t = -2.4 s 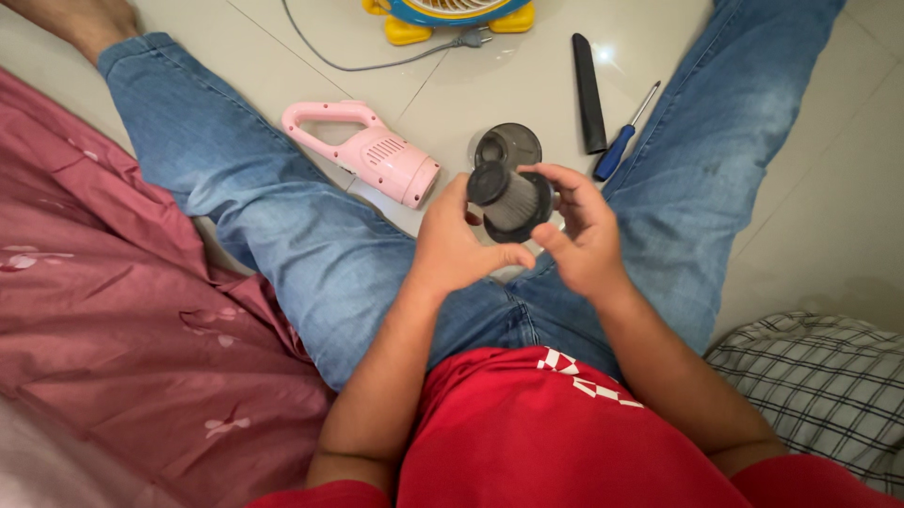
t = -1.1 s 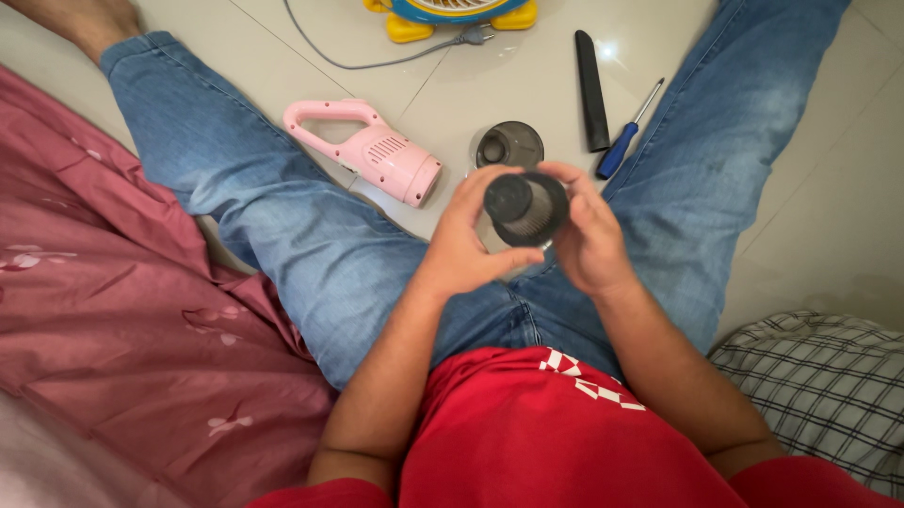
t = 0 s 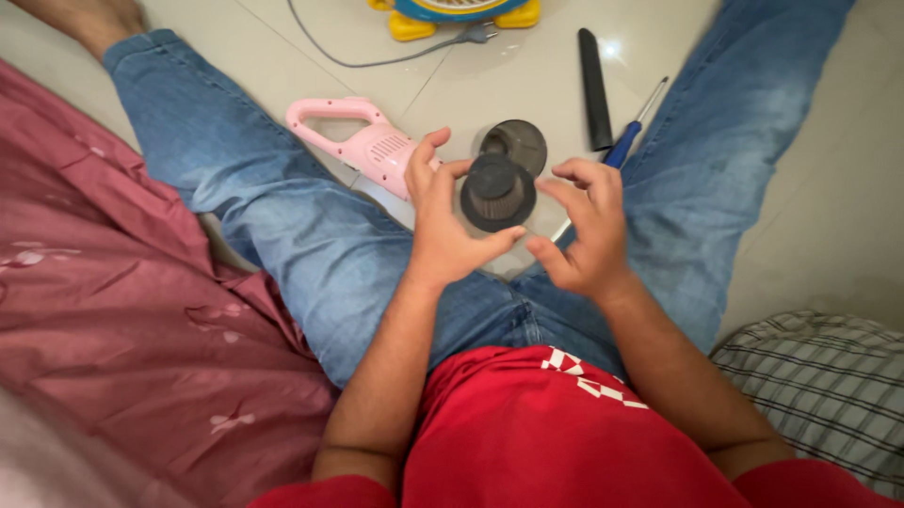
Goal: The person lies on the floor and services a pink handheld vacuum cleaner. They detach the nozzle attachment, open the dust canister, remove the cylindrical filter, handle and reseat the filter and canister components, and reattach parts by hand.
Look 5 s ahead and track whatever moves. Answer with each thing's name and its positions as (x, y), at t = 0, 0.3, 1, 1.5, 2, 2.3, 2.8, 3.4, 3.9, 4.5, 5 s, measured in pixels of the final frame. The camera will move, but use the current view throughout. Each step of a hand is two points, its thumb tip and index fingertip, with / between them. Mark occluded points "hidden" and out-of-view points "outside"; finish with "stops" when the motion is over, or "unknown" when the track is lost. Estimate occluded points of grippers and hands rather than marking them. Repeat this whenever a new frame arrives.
black and gray pleated vacuum filter: (497, 190) (492, 190) (502, 188) (508, 185) (536, 190) (520, 209) (497, 196) (499, 199) (497, 196) (524, 211) (520, 199)
left hand: (518, 232)/(475, 167) (515, 227)/(466, 173) (532, 238)/(470, 178) (550, 236)/(471, 185) (547, 246)/(501, 164) (548, 260)/(522, 167) (523, 228)/(488, 161) (528, 234)/(495, 165) (526, 229)/(488, 165) (550, 264)/(518, 180) (541, 248)/(508, 174)
right hand: (530, 238)/(552, 179) (526, 246)/(541, 196) (541, 228)/(543, 164) (540, 212)/(540, 150) (580, 210)/(556, 155) (566, 220)/(538, 166) (559, 220)/(573, 179) (553, 229)/(547, 187) (552, 218)/(549, 174) (572, 211)/(530, 169) (572, 197)/(536, 161)

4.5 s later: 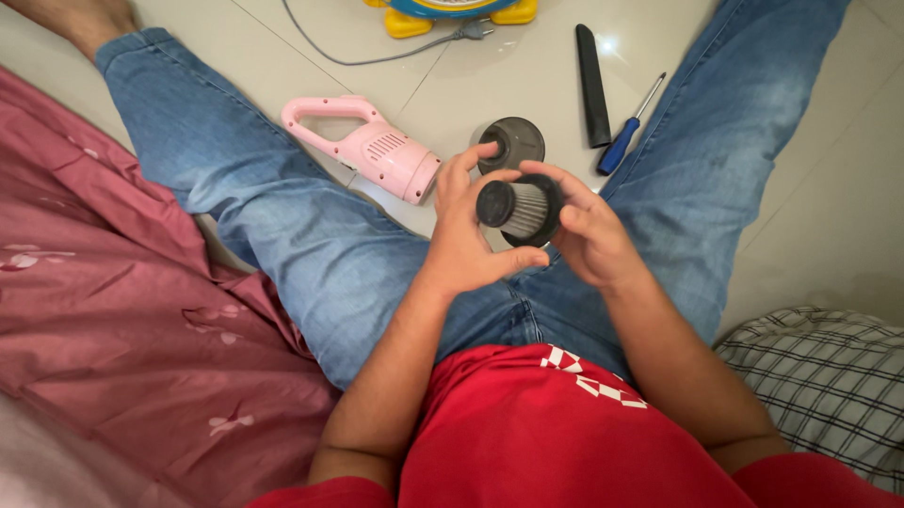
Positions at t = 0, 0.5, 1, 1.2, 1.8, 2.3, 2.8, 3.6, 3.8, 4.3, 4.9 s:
black and gray pleated vacuum filter: (521, 209) (517, 197) (495, 184) (493, 183) (486, 177) (504, 186) (507, 167) (518, 195) (506, 193) (508, 193) (499, 194)
left hand: (548, 262)/(516, 178) (539, 246)/(505, 172) (522, 231)/(480, 162) (521, 231)/(480, 161) (518, 222)/(473, 155) (539, 230)/(470, 173) (521, 211)/(486, 157) (530, 246)/(507, 168) (521, 238)/(491, 166) (523, 239)/(489, 159) (521, 230)/(473, 163)
right hand: (570, 209)/(527, 167) (570, 195)/(533, 158) (549, 213)/(542, 169) (548, 215)/(541, 173) (540, 222)/(531, 186) (536, 216)/(536, 157) (517, 226)/(553, 131) (537, 238)/(547, 146) (545, 237)/(551, 168) (537, 234)/(555, 172) (566, 221)/(573, 213)

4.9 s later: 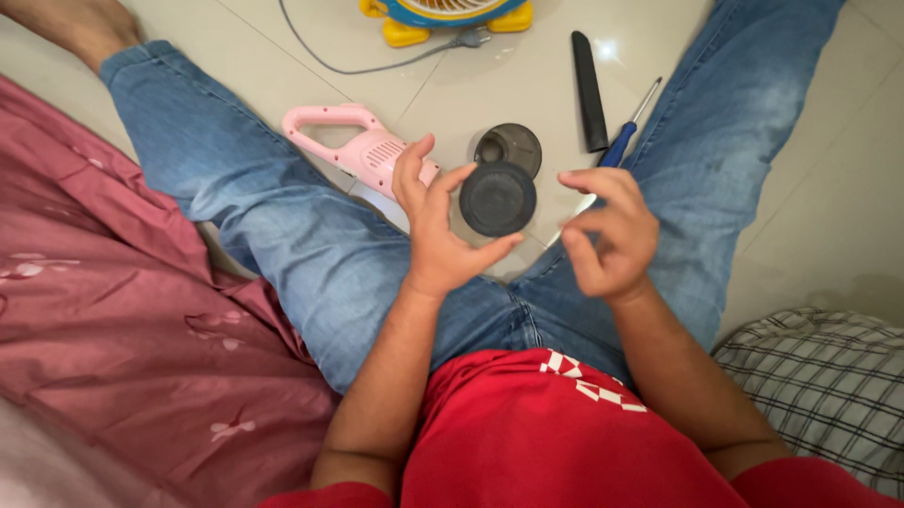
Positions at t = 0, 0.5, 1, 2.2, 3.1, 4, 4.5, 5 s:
black and gray pleated vacuum filter: (497, 199) (506, 200) (537, 206) (496, 195) (490, 191) (505, 196) (526, 194) (546, 174)
left hand: (519, 235)/(471, 169) (531, 255)/(480, 179) (543, 265)/(496, 176) (518, 234)/(475, 167) (511, 225)/(466, 168) (525, 227)/(476, 171) (524, 230)/(494, 158) (563, 252)/(520, 162)
right hand: (564, 226)/(571, 218) (528, 248)/(528, 164) (580, 236)/(530, 171) (525, 241)/(541, 190) (523, 245)/(522, 213) (519, 231)/(546, 182) (546, 215)/(566, 175) (553, 201)/(590, 167)

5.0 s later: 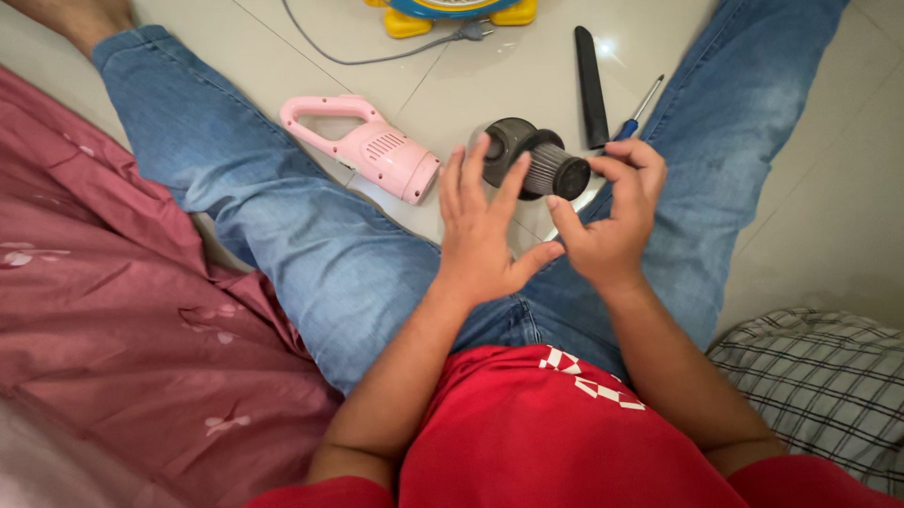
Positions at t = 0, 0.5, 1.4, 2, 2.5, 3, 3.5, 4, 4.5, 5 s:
black and gray pleated vacuum filter: (548, 169) (548, 166) (526, 186) (522, 219) (503, 207) (498, 202) (501, 200) (501, 200) (498, 198) (517, 197)
left hand: (565, 248)/(523, 157) (564, 253)/(529, 164) (533, 237)/(498, 152) (533, 254)/(511, 181) (523, 233)/(481, 172) (520, 230)/(475, 168) (520, 226)/(477, 168) (518, 228)/(477, 169) (520, 226)/(475, 168) (532, 225)/(482, 158)
right hand: (554, 198)/(593, 164) (552, 202)/(588, 165) (542, 216)/(561, 172) (539, 247)/(538, 190) (528, 251)/(535, 185) (528, 250)/(537, 186) (571, 187)/(581, 183) (509, 251)/(514, 186) (522, 231)/(523, 189) (517, 219)/(543, 173)

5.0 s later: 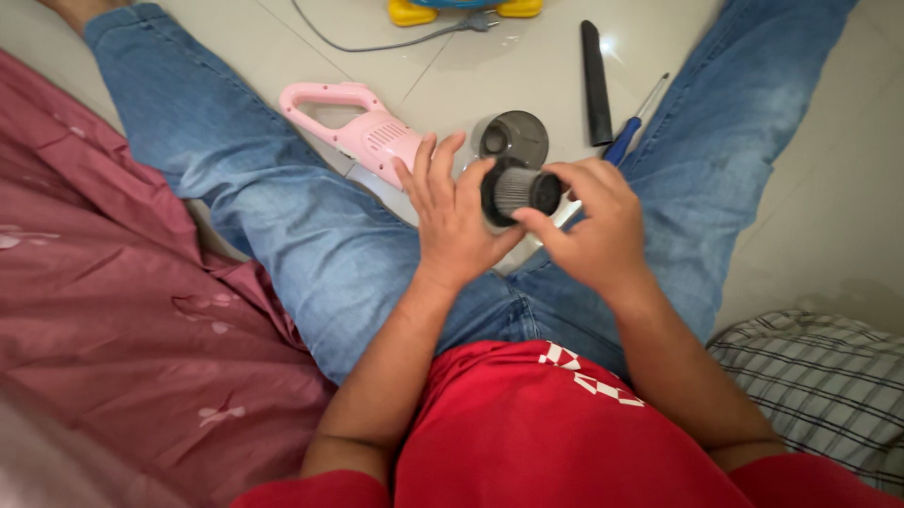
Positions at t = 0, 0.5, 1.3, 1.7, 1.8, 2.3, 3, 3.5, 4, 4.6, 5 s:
black and gray pleated vacuum filter: (520, 192) (543, 158) (556, 126) (521, 142) (520, 145) (510, 141) (533, 152) (527, 144) stops
left hand: (534, 220)/(486, 151) (560, 252)/(525, 159) (448, 173)/(445, 176) (506, 195)/(456, 91) (513, 196)/(475, 85) (511, 189)/(471, 82) (536, 196)/(523, 91) (538, 189)/(513, 110) (541, 188)/(516, 122) (542, 188)/(515, 123) (530, 186)/(509, 121)
right hand: (520, 214)/(547, 168) (536, 199)/(568, 147) (553, 164)/(586, 115) (539, 169)/(541, 119) (541, 173)/(541, 122) (529, 186)/(567, 96) (566, 155)/(569, 156) (570, 159)/(574, 143) (532, 194)/(556, 140) (510, 203)/(544, 121) (497, 228)/(520, 155)

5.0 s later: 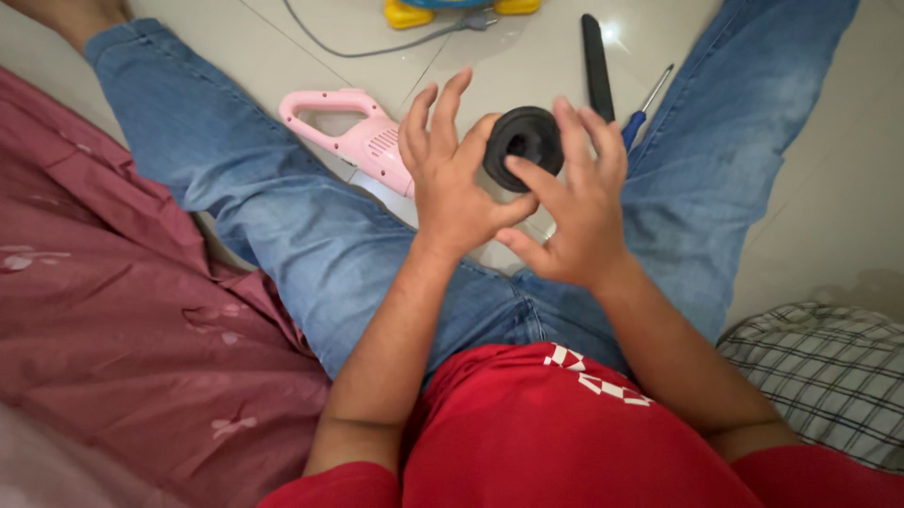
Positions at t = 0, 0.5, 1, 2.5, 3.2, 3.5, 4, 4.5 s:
black and gray pleated vacuum filter: (523, 148) (525, 150) (522, 155) (517, 156) (522, 147) (498, 174) (533, 203) (554, 170)
left hand: (530, 188)/(506, 124) (528, 184)/(504, 126) (544, 186)/(509, 127) (535, 197)/(504, 128) (511, 195)/(459, 133) (524, 209)/(499, 160) (521, 229)/(513, 177) (495, 205)/(456, 143)
right hand: (497, 233)/(518, 158) (494, 236)/(511, 169) (493, 209)/(529, 117) (536, 195)/(544, 133) (546, 188)/(559, 146) (522, 216)/(528, 165) (527, 246)/(544, 160) (548, 207)/(576, 133)

